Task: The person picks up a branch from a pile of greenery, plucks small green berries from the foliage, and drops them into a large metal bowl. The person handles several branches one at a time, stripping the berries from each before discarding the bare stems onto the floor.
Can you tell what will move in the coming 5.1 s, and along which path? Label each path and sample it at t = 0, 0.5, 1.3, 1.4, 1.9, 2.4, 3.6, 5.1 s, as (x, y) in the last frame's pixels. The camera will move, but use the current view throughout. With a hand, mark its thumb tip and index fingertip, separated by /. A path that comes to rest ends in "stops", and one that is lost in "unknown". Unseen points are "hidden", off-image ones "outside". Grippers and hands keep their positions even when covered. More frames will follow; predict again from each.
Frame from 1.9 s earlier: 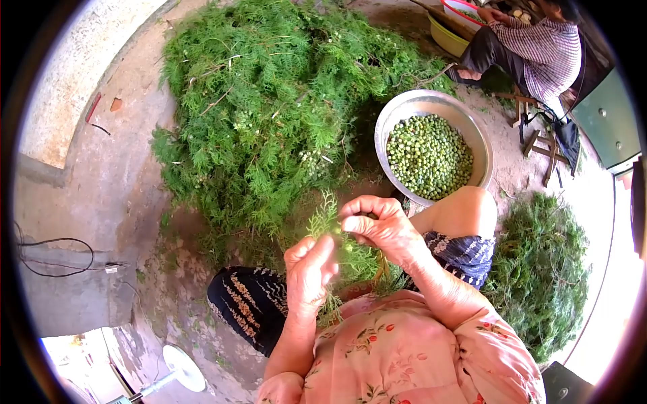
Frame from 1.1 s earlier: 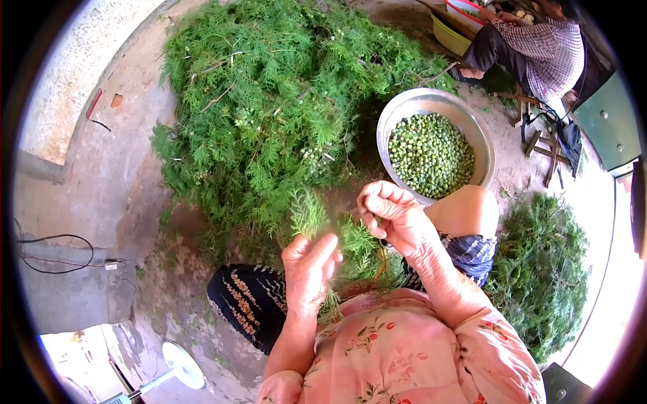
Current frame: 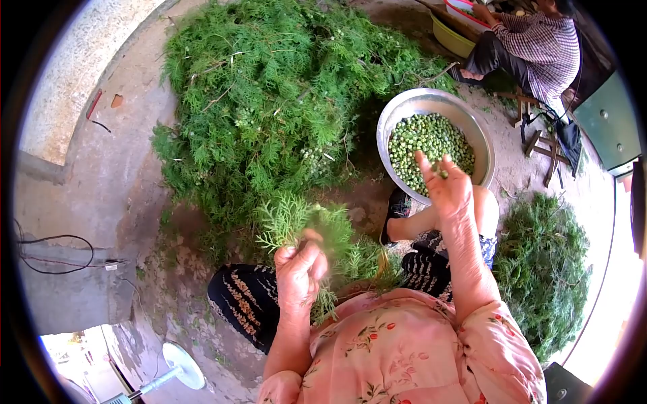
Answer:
large forked cypress branch: (315, 240) (329, 241) (329, 243) (334, 244) (334, 245) (336, 244) (330, 240) (281, 237)
left hand: (310, 245)/(312, 244) (327, 249)/(319, 247) (336, 238)/(333, 231) (337, 239)/(339, 231) (338, 245)/(338, 238) (336, 246)/(333, 242) (323, 234)/(322, 230) (293, 221)/(279, 207)
right hand: (444, 156)/(437, 156) (449, 155)/(439, 150) (354, 222)/(338, 209) (355, 222)/(339, 210) (354, 225)/(344, 219) (363, 202)/(358, 197) (368, 201)/(366, 193) (301, 212)/(299, 201)

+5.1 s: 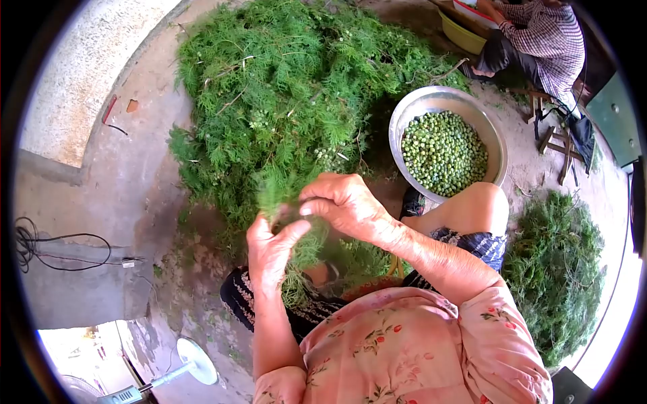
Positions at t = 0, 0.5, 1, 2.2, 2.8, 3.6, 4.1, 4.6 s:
large forked cypress branch: (289, 232) (264, 227) (233, 223) (316, 118) (341, 116) (459, 92) (594, 200) hidden
small cypress sprig with berry cluster: hidden hidden hidden (244, 245) (244, 245) (248, 223) (287, 193) (322, 185)
left hand: (300, 217)/(288, 204) (247, 211)/(243, 206) (172, 216)/(173, 202) (319, 231)/(341, 235) (345, 224)/(361, 231) (247, 228)/(255, 231) (293, 218)/(291, 211) (334, 226)/(328, 214)
right hand: (307, 209)/(305, 198) (400, 132)/(400, 122) (367, 214)/(361, 200) (348, 188)/(340, 193) (369, 172)/(358, 175) (447, 166)/(437, 168) (590, 222)/(588, 221) (477, 198)/(472, 193)

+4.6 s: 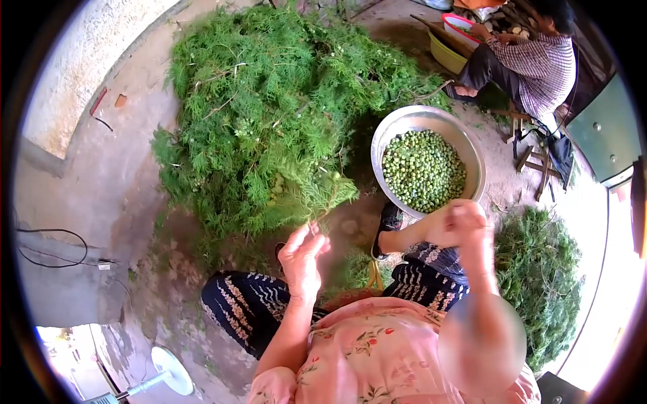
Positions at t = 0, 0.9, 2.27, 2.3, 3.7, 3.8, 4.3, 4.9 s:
small cypress sprig with berry cluster: (313, 194) (327, 221) (315, 221) (316, 221) (343, 199) (341, 205) (329, 219) (335, 235)
left hand: (319, 236)/(313, 224) (327, 244)/(326, 230) (335, 257)/(332, 248) (335, 257)/(332, 248) (324, 236)/(322, 235) (328, 226)/(327, 230) (319, 224)/(313, 226) (328, 244)/(321, 233)
right hand: (457, 212)/(452, 206) (335, 247)/(331, 249) (340, 241)/(339, 234) (339, 241)/(338, 236) (342, 228)/(347, 241) (334, 237)/(338, 238) (349, 248)/(344, 238) (356, 214)/(353, 216)

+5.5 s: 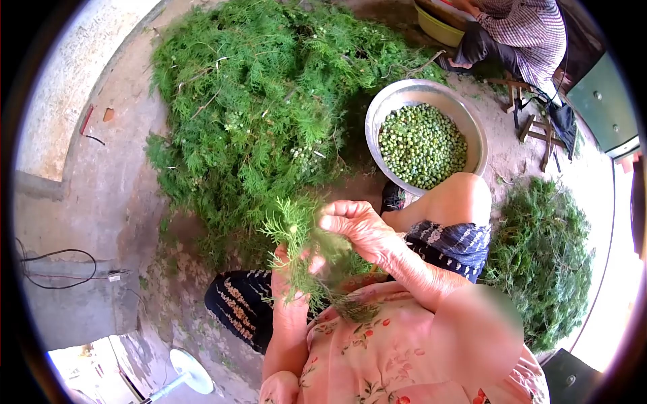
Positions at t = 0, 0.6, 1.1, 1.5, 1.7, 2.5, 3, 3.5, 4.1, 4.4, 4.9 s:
small cypress sprig with berry cluster: (308, 250) (296, 245) (306, 245) (297, 248) (305, 248) (307, 240) (300, 237) (305, 247) (304, 247) (308, 245) (309, 247)
left hand: (284, 242)/(297, 230) (285, 246)/(296, 252) (294, 240)/(305, 243) (280, 247)/(298, 249) (288, 245)/(303, 239) (304, 243)/(301, 252) (318, 244)/(306, 266) (305, 241)/(304, 240) (312, 244)/(308, 236) (317, 248)/(310, 238) (323, 248)/(316, 235)
right hand: (324, 219)/(320, 214) (354, 201)/(350, 195) (335, 231)/(326, 223) (361, 192)/(355, 186) (344, 213)/(337, 209) (362, 199)/(350, 194) (310, 237)/(307, 225) (329, 210)/(323, 209) (315, 242)/(320, 239) (334, 224)/(328, 216) (327, 242)/(330, 225)

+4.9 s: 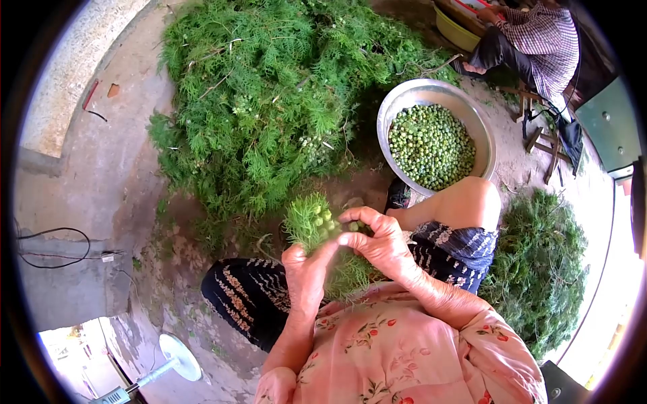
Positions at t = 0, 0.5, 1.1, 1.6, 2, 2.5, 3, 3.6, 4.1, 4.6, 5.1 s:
small cypress sprig with berry cluster: (321, 239) (319, 242) (328, 243) (328, 242) (325, 253) (323, 251) (323, 250) (330, 251) (326, 254) (326, 252) (330, 246)
left hand: (335, 242)/(329, 228) (328, 241)/(323, 230) (325, 245)/(321, 243) (326, 245)/(325, 242) (321, 249)/(322, 246) (326, 252)/(323, 241) (327, 252)/(323, 241) (331, 252)/(332, 243) (335, 244)/(325, 243) (329, 251)/(323, 238) (326, 247)/(322, 240)
right hand: (341, 236)/(344, 218) (336, 239)/(337, 229) (447, 142)/(434, 141) (415, 166)/(405, 164) (335, 234)/(332, 225) (354, 211)/(351, 205) (330, 240)/(332, 235) (334, 229)/(334, 229) (336, 233)/(330, 233) (335, 234)/(332, 233) (404, 170)/(396, 169)

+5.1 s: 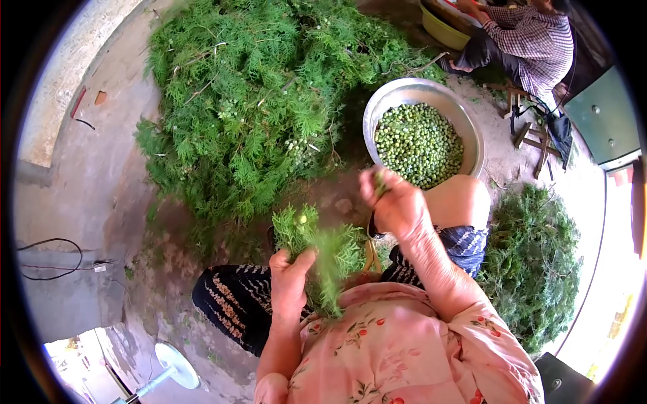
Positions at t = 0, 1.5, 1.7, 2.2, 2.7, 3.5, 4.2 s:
small cypress sprig with berry cluster: (317, 250) (301, 241) (302, 241) (304, 247) (305, 249) (309, 252) (314, 257)
left hand: (313, 251)/(308, 245) (312, 242)/(312, 238) (318, 240)/(314, 233) (305, 243)/(302, 239) (311, 243)/(309, 236) (310, 245)/(305, 238) (323, 247)/(320, 238)
right hand: (390, 172)/(382, 170) (319, 238)/(320, 231) (318, 234)/(321, 233) (326, 235)/(322, 236) (325, 232)/(322, 237) (339, 230)/(337, 224) (320, 244)/(324, 232)

